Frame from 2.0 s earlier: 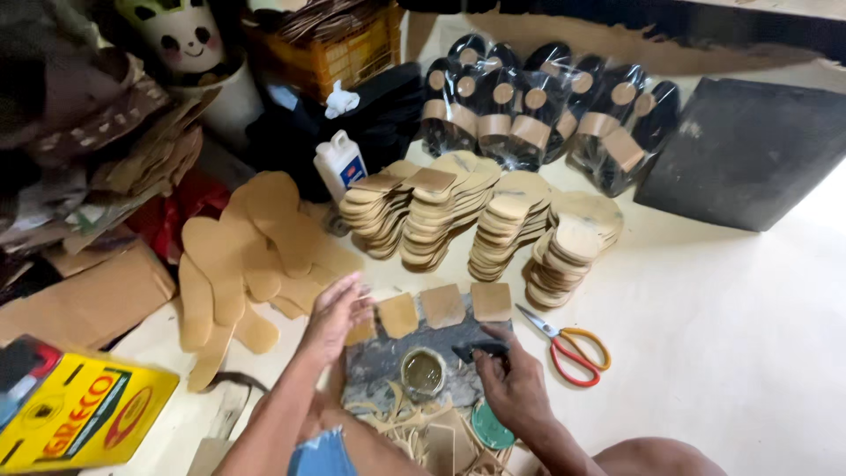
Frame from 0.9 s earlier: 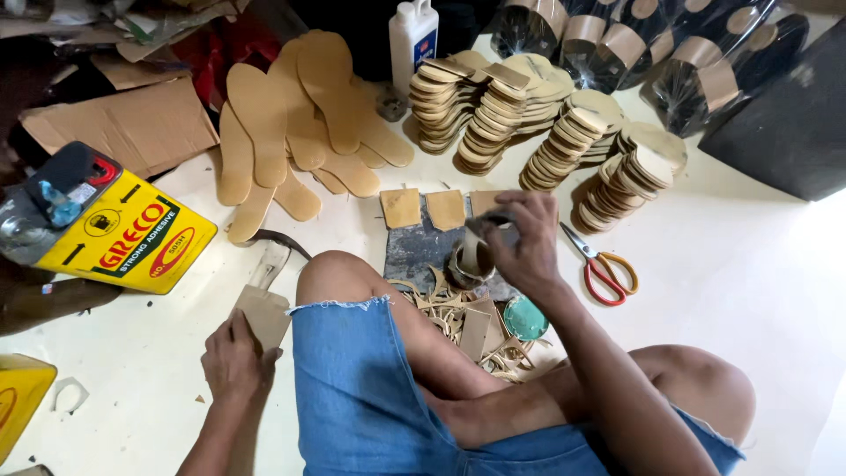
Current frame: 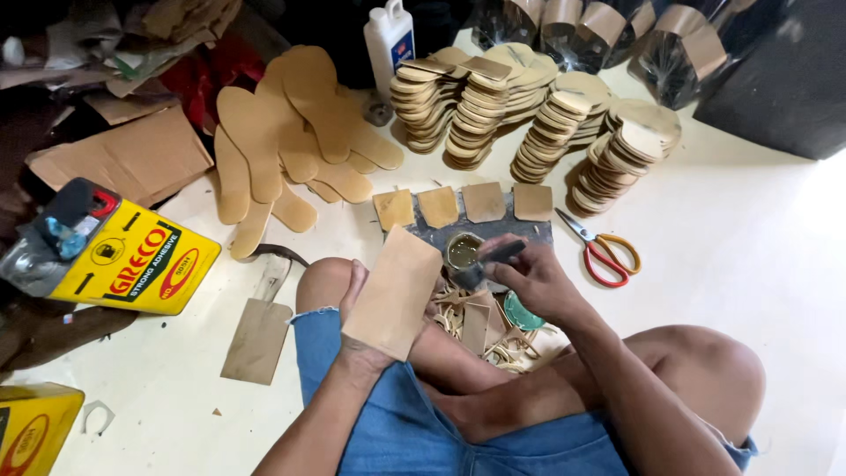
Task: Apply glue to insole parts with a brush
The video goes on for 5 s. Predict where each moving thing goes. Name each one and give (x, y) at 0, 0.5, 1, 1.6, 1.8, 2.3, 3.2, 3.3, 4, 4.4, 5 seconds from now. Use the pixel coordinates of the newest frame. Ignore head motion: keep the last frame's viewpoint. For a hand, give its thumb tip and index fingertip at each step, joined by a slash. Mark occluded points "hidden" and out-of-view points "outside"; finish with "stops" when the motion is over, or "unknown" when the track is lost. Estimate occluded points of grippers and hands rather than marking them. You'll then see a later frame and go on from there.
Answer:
black glue brush: (489, 259) (451, 311) (460, 309) (443, 324) (471, 251) (468, 259) (464, 291) (485, 248) (493, 240) (493, 244) (467, 274)
tan rectangular insole piece: (393, 292) (449, 283) (429, 296) (429, 286) (437, 295) (434, 289) (423, 286) (423, 291) (452, 290) (457, 293) (450, 286)
left hand: (366, 258)/(420, 260) (387, 250)/(461, 260) (374, 268)/(436, 273) (373, 257)/(418, 274) (379, 262)/(413, 289) (374, 261)/(403, 299) (351, 265)/(413, 264) (353, 268)/(412, 267) (419, 271)/(452, 267) (435, 269)/(467, 270) (428, 262)/(460, 266)
right hand: (484, 267)/(473, 248) (437, 312)/(437, 304) (446, 309)/(444, 297) (436, 322)/(441, 308) (468, 254)/(474, 244) (464, 260)/(469, 249) (459, 298)/(456, 283) (481, 250)/(488, 239) (493, 241)/(488, 241) (494, 246)/(490, 239) (462, 276)/(459, 269)

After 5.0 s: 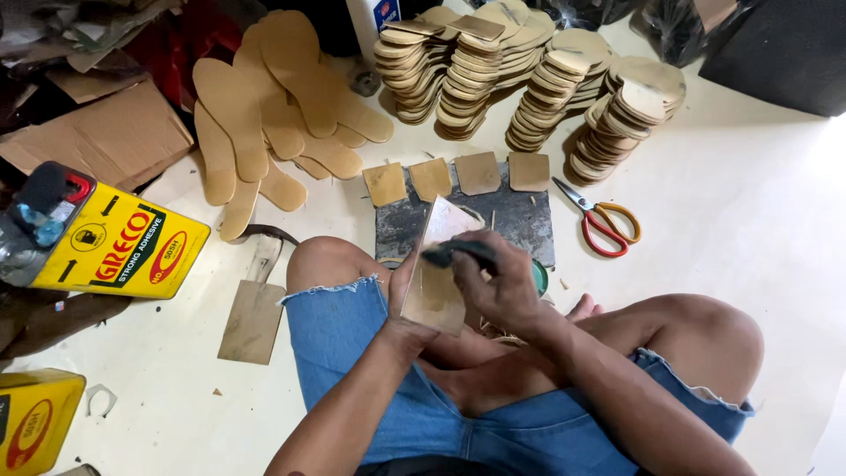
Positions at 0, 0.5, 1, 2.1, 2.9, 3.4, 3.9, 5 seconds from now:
black glue brush: (457, 251) (446, 273) (441, 276) (471, 229) (466, 234) (488, 216) (482, 220) (450, 277)
tan rectangular insole piece: (440, 264) (435, 251) (428, 244) (414, 249) (409, 241) (378, 234) (377, 244) (407, 245)
left hand: (419, 239)/(452, 243) (414, 217)/(452, 220) (399, 214)/(443, 213) (372, 209)/(427, 208) (364, 211)/(408, 205) (333, 213)/(379, 200) (336, 222)/(378, 209) (360, 218)/(421, 210)
right hand: (453, 254)/(449, 246) (439, 277)/(436, 264) (436, 273)/(428, 266) (470, 235)/(461, 226) (464, 238)/(459, 226) (485, 218)/(484, 217) (475, 227)/(477, 226) (444, 283)/(440, 271)

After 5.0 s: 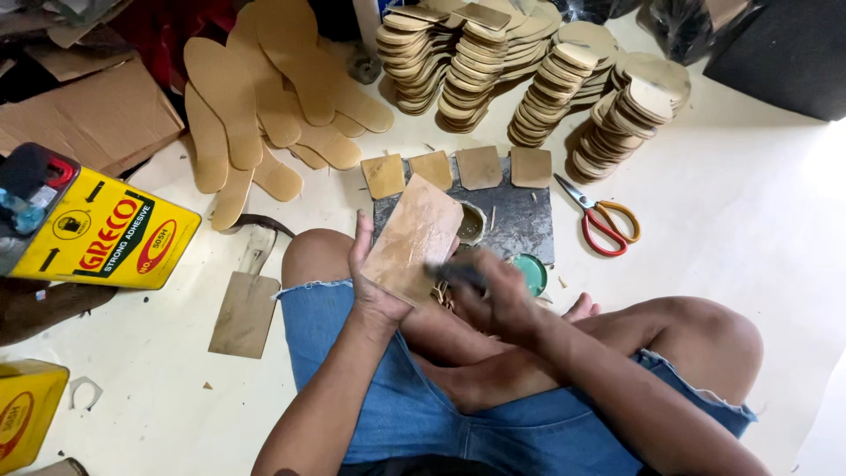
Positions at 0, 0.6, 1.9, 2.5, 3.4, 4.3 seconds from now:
black glue brush: (456, 274) (517, 212) (422, 323) (462, 261) (479, 229) (634, 176)
tan rectangular insole piece: (411, 239) (415, 274) (436, 249) (405, 235) (445, 299) (476, 186)
left hand: (364, 211)/(426, 203) (366, 246)/(420, 239) (416, 240)/(437, 230) (368, 215)/(390, 196) (431, 255)/(466, 267) (431, 174)/(469, 167)
right hand: (449, 279)/(446, 267) (511, 212)/(512, 206) (405, 327)/(410, 332) (464, 267)/(458, 258) (475, 228)/(476, 220) (631, 175)/(632, 168)

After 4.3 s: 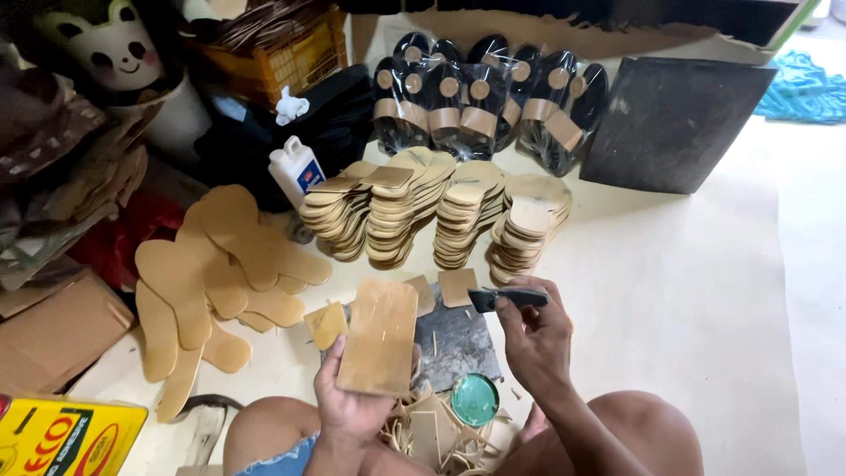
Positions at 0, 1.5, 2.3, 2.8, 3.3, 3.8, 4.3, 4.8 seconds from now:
black glue brush: (506, 299) (454, 320) (416, 354) (378, 390) (386, 384) (374, 386) (371, 406) (374, 405)
tan rectangular insole piece: (378, 336) (453, 201) stops
tan rectangular insole piece with dark smudges: (198, 471) outside outside (339, 434) (356, 465) (341, 454) (335, 448) (331, 444)
left hand: (339, 334)/(377, 315) outside outside/(205, 432) (266, 423)/(345, 391) (291, 415)/(372, 399) (284, 417)/(359, 395) (263, 431)/(350, 402) (273, 418)/(349, 400)
right hand: (503, 299)/(503, 292) (453, 323)/(453, 315) (415, 365)/(415, 354) (373, 402)/(368, 392) (379, 386)/(375, 377) (371, 387)/(367, 377) (365, 410)/(363, 395) (367, 419)/(364, 408)

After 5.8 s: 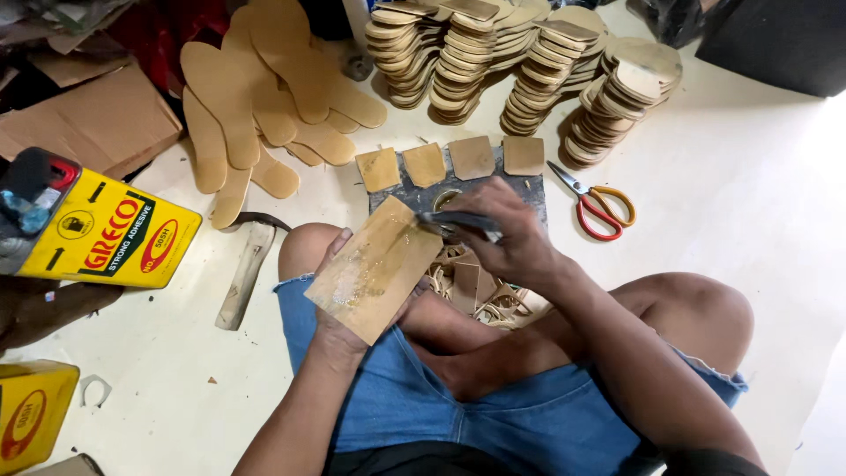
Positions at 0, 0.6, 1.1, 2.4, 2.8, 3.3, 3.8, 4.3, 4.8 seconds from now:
black glue brush: (459, 219) (435, 274) (451, 222) (455, 210) (477, 200) (454, 225) (413, 300) (421, 272) (430, 262)
tan rectangular insole piece with dark smudges: (374, 268) (372, 252) (379, 247) (430, 263) (429, 258) (422, 249) (421, 236) (410, 232) (406, 235)
left hand: (366, 236)/(405, 229) (364, 226)/(397, 215) (362, 221)/(390, 206) (411, 223)/(441, 218) (413, 223)/(444, 217) (399, 227)/(427, 221) (391, 214)/(429, 215) (374, 213)/(408, 205) (380, 206)/(407, 206)
right hand: (448, 225)/(440, 215) (428, 283)/(420, 277) (444, 226)/(431, 220) (452, 208)/(446, 199) (477, 201)/(469, 212) (449, 228)/(441, 223) (395, 300)/(391, 295) (415, 273)/(407, 261) (426, 257)/(416, 245)

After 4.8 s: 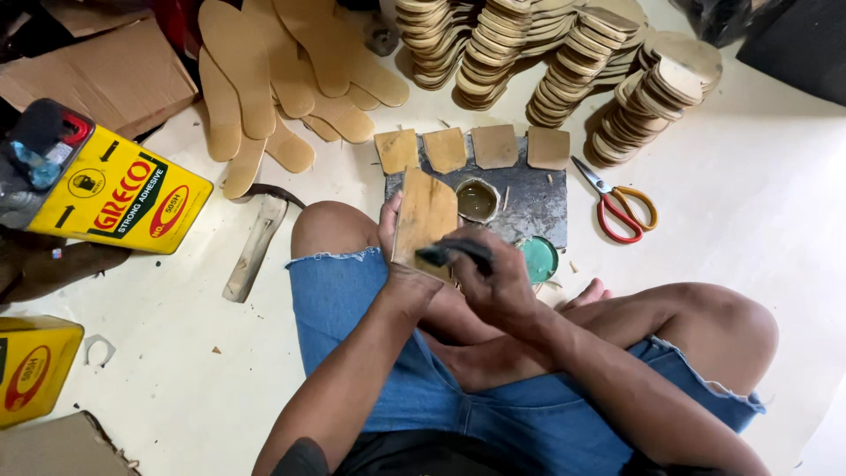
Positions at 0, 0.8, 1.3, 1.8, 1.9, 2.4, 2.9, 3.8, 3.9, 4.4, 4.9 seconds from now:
black glue brush: (453, 253) (489, 198) (463, 236) (430, 277) (440, 272) (505, 182) (497, 204) (484, 210) (473, 222) (491, 202) (491, 198)
tan rectangular insole piece with dark smudges: (426, 222) (426, 232) (405, 217) (402, 206) (404, 206) (384, 221) (380, 236) (416, 243) (414, 234) (410, 233) (449, 251)
left hand: (402, 190)/(429, 192) (400, 187)/(423, 184) (387, 169)/(426, 169) (374, 188)/(390, 188) (382, 187)/(394, 189) (349, 188)/(386, 181) (342, 203)/(389, 189) (384, 205)/(433, 201) (379, 201)/(423, 194) (378, 201)/(418, 191) (431, 232)/(444, 205)
right hand: (450, 247)/(441, 234) (493, 199)/(482, 193) (459, 237)/(454, 232) (423, 278)/(422, 285) (442, 258)/(437, 260) (500, 195)/(502, 184) (492, 215)/(491, 209) (482, 207)/(477, 201) (465, 221)/(462, 213) (487, 203)/(480, 202) (494, 195)/(491, 199)

